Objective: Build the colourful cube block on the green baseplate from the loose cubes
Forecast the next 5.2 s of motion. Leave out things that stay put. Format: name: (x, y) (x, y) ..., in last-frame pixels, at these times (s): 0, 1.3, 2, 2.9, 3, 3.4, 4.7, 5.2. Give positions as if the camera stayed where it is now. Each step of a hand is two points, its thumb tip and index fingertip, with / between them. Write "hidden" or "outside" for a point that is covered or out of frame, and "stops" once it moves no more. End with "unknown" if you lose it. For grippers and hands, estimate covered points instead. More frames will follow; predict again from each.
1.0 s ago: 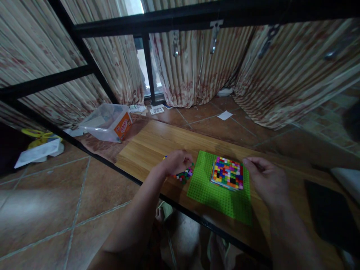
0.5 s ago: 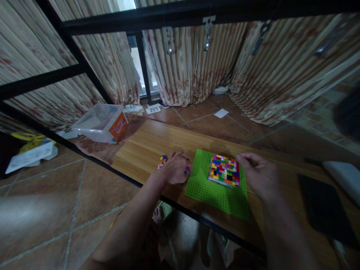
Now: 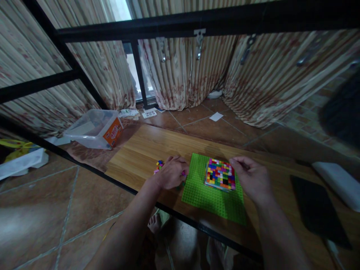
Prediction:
small pink cube: (184, 173) (211, 160) (232, 165) (226, 170) (225, 170) (227, 172) hidden hidden
left hand: (185, 177)/(186, 177) (211, 161)/(210, 157) (202, 161)/(204, 160) (202, 161)/(204, 159) (202, 161)/(204, 159) (211, 165)/(211, 167) (228, 174)/(235, 172) (229, 174)/(236, 169)
right hand: (231, 160)/(229, 162) (219, 162)/(213, 159) (233, 166)/(229, 165) (226, 171)/(226, 171) (225, 170)/(226, 171) (224, 171)/(227, 171) (239, 164)/(237, 165) (236, 167)/(235, 166)

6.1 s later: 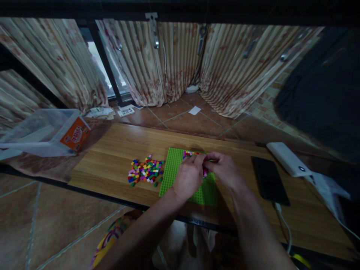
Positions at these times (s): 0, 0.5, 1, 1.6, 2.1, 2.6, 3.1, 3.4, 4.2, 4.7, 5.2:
small teal cube: hidden hidden hidden hidden (187, 158) (192, 159) (199, 164) (198, 165) (200, 166) hidden hidden
small green cube: hidden hidden hidden hidden hidden hidden hidden hidden hidden (160, 179) (168, 169)
left hand: (201, 165)/(207, 159) (164, 154)/(169, 151) (156, 168)/(159, 165) (162, 164)/(164, 167) (187, 160)/(186, 157) (188, 157)/(188, 158) (174, 148)/(173, 150) (174, 148)/(173, 150) (165, 160)/(166, 160) (155, 181)/(165, 184) (166, 172)/(170, 173)
right hand: (203, 163)/(202, 161) (210, 154)/(212, 156) (206, 154)/(206, 154) (206, 152)/(206, 153) (190, 161)/(189, 157) (194, 159)/(191, 158) (199, 164)/(199, 163) (199, 165)/(199, 164) (200, 165)/(201, 164) (207, 155)/(208, 154) (209, 152)/(210, 153)

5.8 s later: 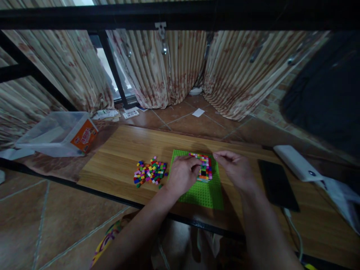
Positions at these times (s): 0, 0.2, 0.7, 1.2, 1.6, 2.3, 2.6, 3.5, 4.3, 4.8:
small yellow cube: hidden hidden hidden hidden hidden hidden hidden (152, 157) (189, 158) (183, 158)
small green cube: hidden hidden hidden hidden hidden hidden hidden hidden (193, 159) (209, 153)
left hand: (199, 167)/(203, 167) (201, 167)/(204, 168) (200, 167)/(204, 167) (199, 167)/(204, 165) (200, 168)/(205, 161) (157, 160)/(162, 160) (146, 164)/(152, 160) (154, 160)/(154, 157) (190, 161)/(193, 158) (186, 160)/(187, 160)
right hand: (214, 155)/(213, 156) (216, 154)/(215, 156) (214, 157)/(212, 157) (204, 164)/(208, 153) (205, 164)/(207, 154) (213, 159)/(214, 155) (210, 158)/(211, 156) (209, 155)/(210, 154) (195, 160)/(189, 160) (210, 155)/(208, 154)

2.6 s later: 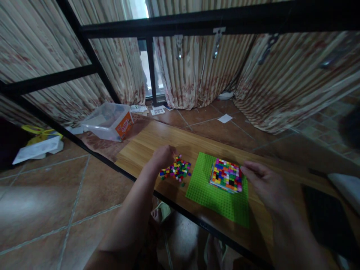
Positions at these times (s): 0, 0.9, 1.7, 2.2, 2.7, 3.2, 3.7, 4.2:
small yellow cube: hidden (178, 154) (221, 162) (213, 160) (210, 161) (210, 161) (214, 163) (217, 165)
small green cube: hidden hidden (224, 164) (243, 162) (228, 172) (229, 171) (229, 172) hidden
left hand: (171, 159)/(177, 157) (180, 157)/(180, 154) (222, 165)/(224, 163) (216, 164)/(217, 163) (211, 163)/(214, 163) (211, 163)/(214, 162) (213, 165)/(218, 164) (217, 168)/(224, 164)
right hand: (242, 168)/(242, 165) (241, 164)/(241, 163) (226, 165)/(220, 164) (245, 164)/(242, 162) (229, 173)/(227, 172) (230, 171)/(228, 170) (228, 170)/(227, 169) (235, 163)/(233, 163)

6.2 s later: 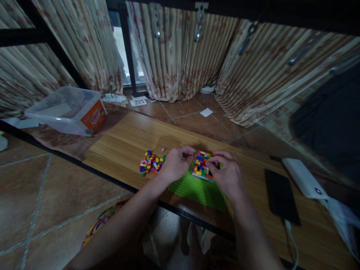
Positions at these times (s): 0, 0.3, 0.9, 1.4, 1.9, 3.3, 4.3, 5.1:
left hand: (192, 157)/(197, 154) (192, 157)/(197, 154) (197, 162)/(203, 160) (203, 165)/(209, 166) (205, 165)/(209, 168) (202, 164)/(207, 160) (167, 160)/(173, 158) (168, 158)/(171, 159)
right hand: (208, 161)/(206, 163) (208, 161)/(207, 163) (221, 156)/(218, 157) (224, 154)/(220, 156) (220, 156)/(216, 157) (212, 162)/(211, 160) (218, 157)/(217, 158) (219, 157)/(217, 158)

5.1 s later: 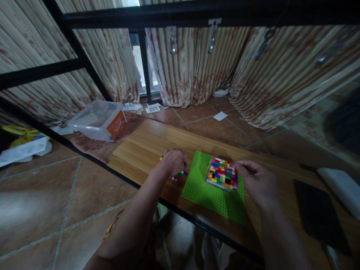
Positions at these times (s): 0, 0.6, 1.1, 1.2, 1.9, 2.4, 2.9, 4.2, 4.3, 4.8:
small dark green cube: hidden hidden hidden hidden (185, 170) (195, 168) (217, 167) hidden hidden hidden
left hand: (182, 163)/(185, 164) (182, 164)/(185, 165) (177, 175)/(185, 175) (177, 175)/(186, 176) (184, 174)/(189, 174) (194, 170)/(196, 172) (215, 167)/(220, 167) (215, 168)/(221, 164) (215, 168)/(222, 164) (209, 163)/(215, 160)
right hand: (236, 164)/(234, 165) (236, 164)/(234, 165) (236, 164)/(233, 165) (235, 164)/(233, 165) (234, 164)/(232, 165) (235, 164)/(232, 164) (235, 163)/(231, 165) (223, 166)/(224, 160) (223, 166)/(223, 160) (227, 164)/(226, 160)

